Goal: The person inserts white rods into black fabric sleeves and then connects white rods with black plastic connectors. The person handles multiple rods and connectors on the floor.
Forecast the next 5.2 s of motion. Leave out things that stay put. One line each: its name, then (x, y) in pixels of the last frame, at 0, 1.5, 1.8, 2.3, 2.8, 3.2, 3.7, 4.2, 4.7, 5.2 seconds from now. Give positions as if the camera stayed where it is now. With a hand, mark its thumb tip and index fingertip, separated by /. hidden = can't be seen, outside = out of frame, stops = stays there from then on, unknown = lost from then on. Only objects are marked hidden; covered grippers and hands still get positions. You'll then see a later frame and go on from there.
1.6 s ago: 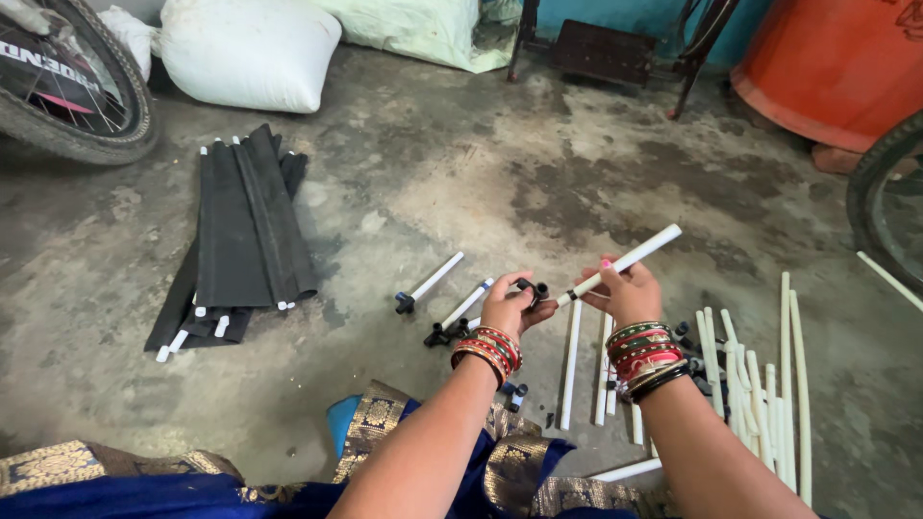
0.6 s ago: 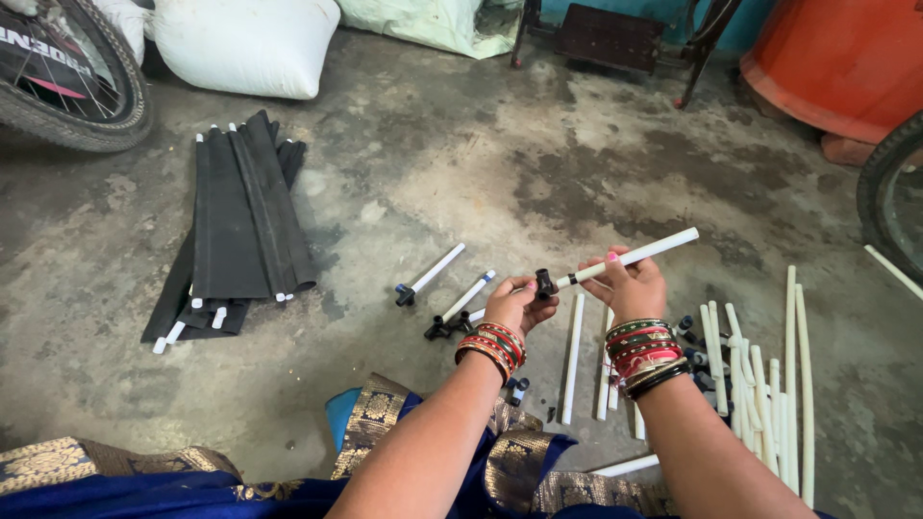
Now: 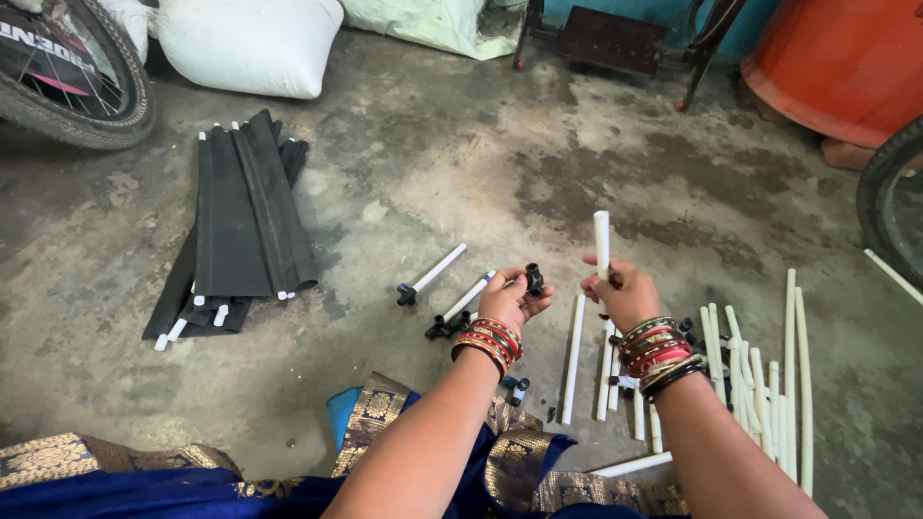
white rod with black band: (603, 247) (592, 297) (612, 276) (613, 264) (621, 264) (626, 286) (614, 276) (614, 285) (626, 307) (543, 317)
black plastic connector: (534, 280) (539, 284) (533, 274) (543, 289) (560, 298) (573, 313) (567, 325) (565, 326) (565, 319) (519, 341)
left hand: (522, 276)/(525, 272) (532, 280)/(541, 277) (526, 267)/(537, 263) (536, 293)/(542, 290) (564, 297)/(568, 310) (582, 323)/(580, 299) (568, 307)/(575, 326) (568, 312)/(574, 328) (558, 329)/(557, 314) (508, 340)/(513, 330)
right hand: (592, 281)/(588, 260) (578, 298)/(587, 304) (569, 272)/(577, 245) (637, 253)/(647, 236) (618, 263)/(612, 262) (625, 285)/(618, 285) (608, 287)/(602, 277) (602, 289)/(597, 292) (614, 303)/(609, 306) (557, 335)/(555, 327)

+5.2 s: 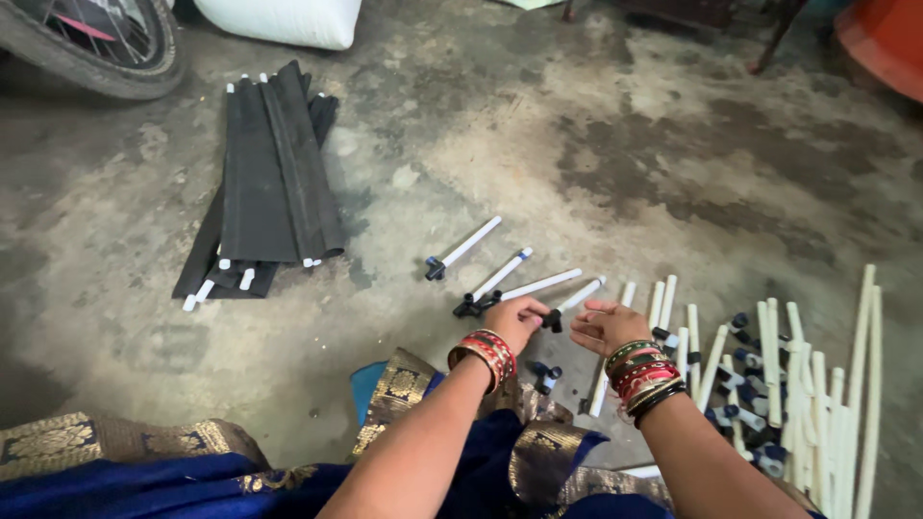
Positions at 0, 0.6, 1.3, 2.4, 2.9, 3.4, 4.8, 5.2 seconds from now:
white rod with black band: (580, 297) (597, 303) (574, 293) (518, 282) (519, 302) (526, 296) (559, 309) (557, 310)
black plastic connector: (552, 320) (576, 346) (543, 324) hidden hidden hidden hidden hidden
black, white and blue connector: (545, 376) (545, 376) (545, 376) (551, 349) (587, 309) (597, 307) (612, 293) (612, 289)
left hand: (540, 319)/(546, 309) (501, 318)/(504, 309) (529, 347)/(547, 331) (491, 324)/(497, 319) (488, 325)/(492, 314) (502, 318)/(496, 306) (527, 329)/(528, 318) (525, 329)/(526, 319)
right hand: (593, 316)/(591, 307) (585, 344)/(582, 332) (597, 332)/(590, 327) (556, 351)/(562, 346) (594, 314)/(585, 308) (602, 314)/(593, 304) (618, 299)/(603, 288) (617, 296)/(606, 282)

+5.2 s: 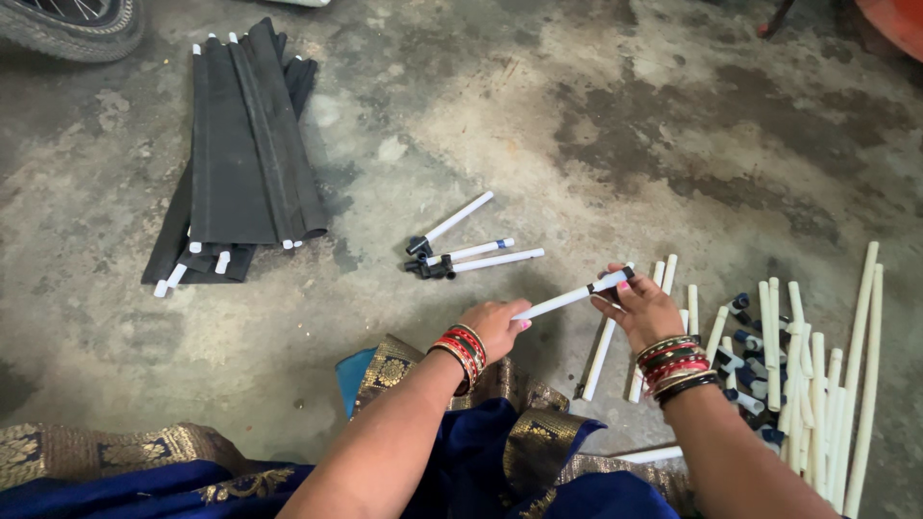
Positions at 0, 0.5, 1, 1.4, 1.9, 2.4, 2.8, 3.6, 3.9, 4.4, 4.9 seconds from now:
white rod with black band: (560, 301) (566, 287) (574, 284) (580, 289) (599, 280) (583, 290) (545, 288) (528, 299) stops
black, white and blue connector: (617, 280) (629, 270) (627, 259) (633, 270) (644, 253) (630, 264) (589, 269) (564, 290) stops
black, white and blue connector: hidden hidden hidden hidden hidden hidden hidden (657, 320) (650, 313) (612, 275) (617, 269)
plain white rod with black connector: (490, 261) (490, 261) (490, 261) (490, 261) (490, 261) (490, 261) (490, 261) (490, 261) (501, 239) (500, 260) (557, 253)
left hand: (525, 321)/(525, 310) (532, 301)/(536, 298) (545, 302)/(542, 304) (550, 298)/(542, 297) (564, 297)/(562, 306) (554, 305)/(546, 298) (518, 304)/(512, 301) (478, 297)/(487, 288) (462, 274)/(464, 271) (467, 280)/(470, 276) (506, 292)/(527, 274)
right hand: (624, 287)/(611, 272) (634, 261)/(627, 266) (637, 253)/(627, 242) (646, 262)/(641, 262) (664, 248)/(650, 237) (647, 264)/(641, 258) (635, 294)/(625, 296) (655, 334)/(659, 311) (643, 319)/(653, 312) (625, 288)/(618, 274) (628, 284)/(625, 265)

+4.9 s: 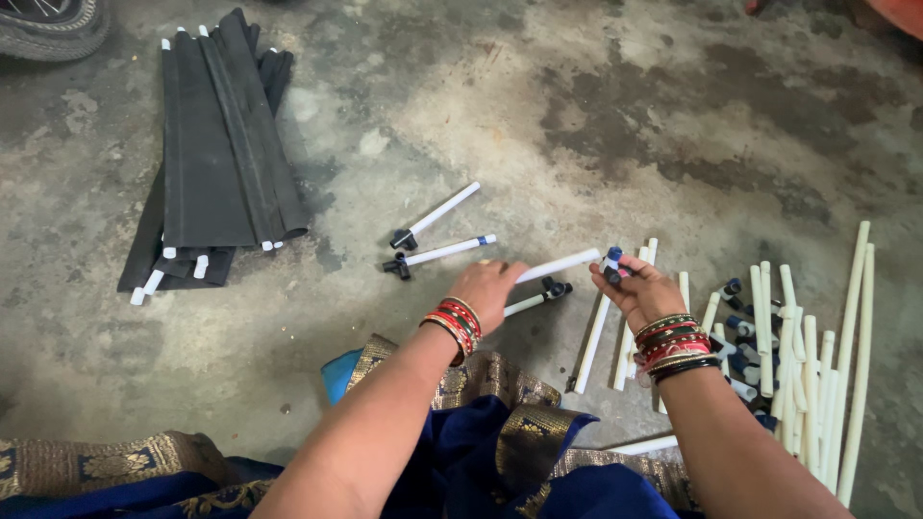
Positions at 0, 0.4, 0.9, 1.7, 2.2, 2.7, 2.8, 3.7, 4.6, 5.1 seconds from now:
black, white and blue connector: (611, 265) (621, 262) (602, 271) (599, 274) (588, 264) (604, 277) (600, 265) (601, 264) (583, 260) (599, 255)
plain white rod with black connector: (539, 271) (556, 279) (548, 280) (538, 279) (529, 276) (543, 286) (539, 280) (543, 278) (460, 315) (460, 315)
blue-banded white rod with black connector: (444, 251) (444, 251) (444, 251) (444, 251) (444, 251) (444, 251) (444, 251) (444, 251) (450, 251) (512, 268)
left hand: (499, 291)/(520, 272) (528, 291)/(543, 276) (513, 286)/(536, 276) (514, 286)/(531, 273) (509, 286)/(524, 273) (508, 292)/(536, 281) (513, 288)/(534, 275) (516, 287)/(536, 272) (451, 272)/(456, 265) (483, 275)/(512, 254)
right hand: (623, 279)/(620, 260) (629, 273)/(625, 255) (616, 273)/(607, 277) (612, 263)/(604, 261) (606, 257)/(609, 249) (619, 256)/(615, 293) (617, 259)/(607, 273) (615, 255)/(612, 275) (596, 257)/(591, 275) (616, 253)/(604, 271)

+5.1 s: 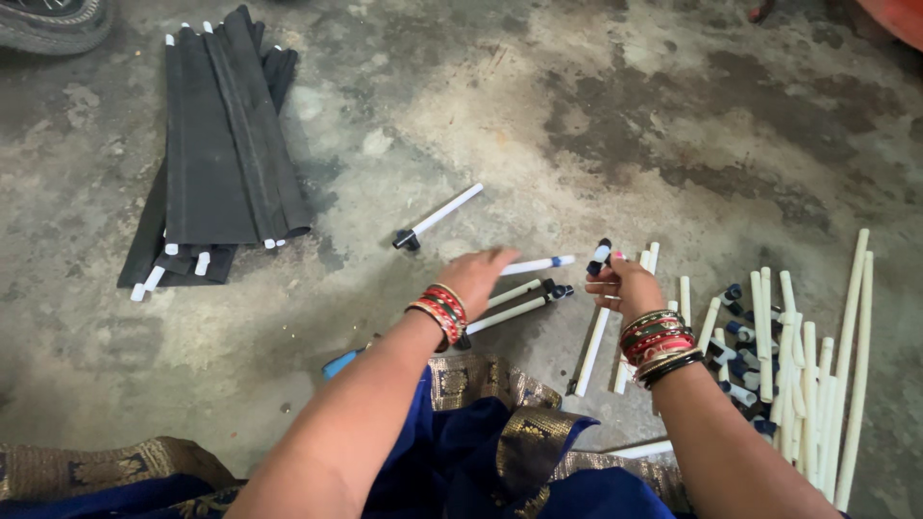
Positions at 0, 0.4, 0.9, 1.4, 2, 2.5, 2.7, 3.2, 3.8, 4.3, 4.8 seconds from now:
black, white and blue connector: (600, 257) (602, 265) (599, 271) (579, 271) (588, 266) (581, 265) (585, 260) (580, 256) (585, 267) (590, 274) (588, 277)
blue-banded white rod with black connector: (516, 268) (542, 275) (539, 266) (507, 277) (511, 275) (507, 273) (508, 272) (506, 274) (507, 273) (508, 272) (511, 280)
left hand: (485, 275)/(515, 254) (508, 282)/(546, 265) (510, 272)/(551, 259) (561, 270)/(564, 258) (568, 276)/(571, 266) (567, 274)/(563, 269) (572, 278)/(569, 266) (572, 269)/(562, 264) (578, 275)/(567, 274) stops
right hand: (617, 255)/(605, 273) (620, 261)/(609, 278) (610, 250)/(616, 282) (588, 258)/(582, 255) (602, 248)/(592, 268) (595, 262)/(582, 260) (597, 258)/(585, 262) (606, 256)/(595, 242) (602, 249)/(607, 284) (607, 242)/(600, 285) (598, 263)/(589, 258)

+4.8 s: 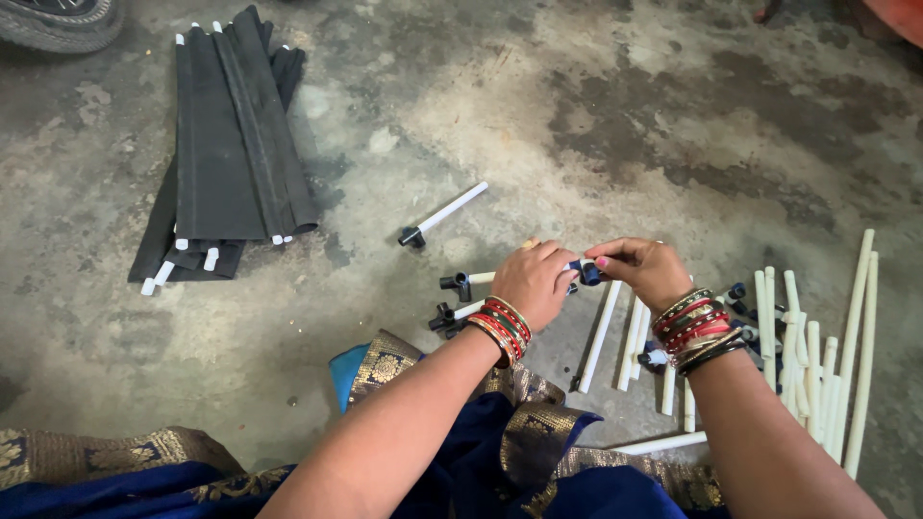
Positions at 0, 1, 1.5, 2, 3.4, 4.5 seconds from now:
left hand: (576, 272)/(573, 266) (554, 258)/(553, 251) (561, 262)/(560, 257) (565, 263)/(566, 259) (573, 278)/(567, 274) (567, 274)/(566, 268)
right hand: (600, 259)/(591, 254) (598, 252)/(595, 246) (601, 245)/(602, 241) (593, 250)/(593, 248) (603, 248)/(607, 280) (593, 251)/(593, 278)

